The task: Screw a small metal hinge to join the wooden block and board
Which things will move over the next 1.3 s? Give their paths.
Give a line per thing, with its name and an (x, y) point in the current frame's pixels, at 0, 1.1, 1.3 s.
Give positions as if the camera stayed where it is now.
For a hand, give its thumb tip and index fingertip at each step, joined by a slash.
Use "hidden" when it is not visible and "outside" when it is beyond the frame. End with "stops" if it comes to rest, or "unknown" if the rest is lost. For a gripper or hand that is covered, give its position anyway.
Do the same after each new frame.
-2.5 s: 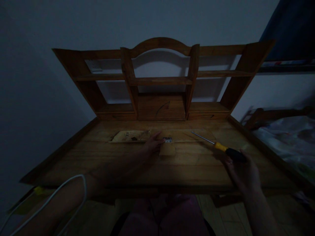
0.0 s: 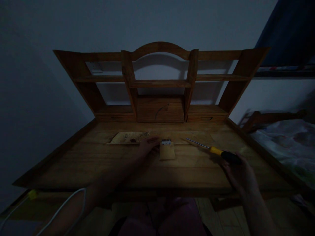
left hand: (161, 141)/(159, 138) (154, 146)/(156, 130) (156, 147)/(160, 131)

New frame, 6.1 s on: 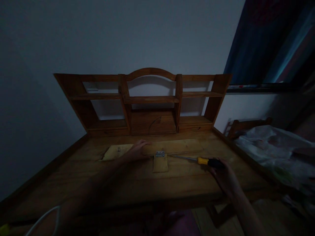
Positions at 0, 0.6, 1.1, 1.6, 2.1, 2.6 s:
yellow and black screwdriver: hidden (248, 171) (251, 171) (253, 172) (256, 173) (239, 158)
wooden board with hinged block: (157, 149) (186, 141) (185, 140) (198, 138) (203, 139) (206, 140)
left hand: (150, 157)/(152, 144) (181, 149)/(182, 134) (182, 146)/(181, 131) (196, 146)/(193, 129) (203, 146)/(199, 129) (206, 147)/(198, 128)

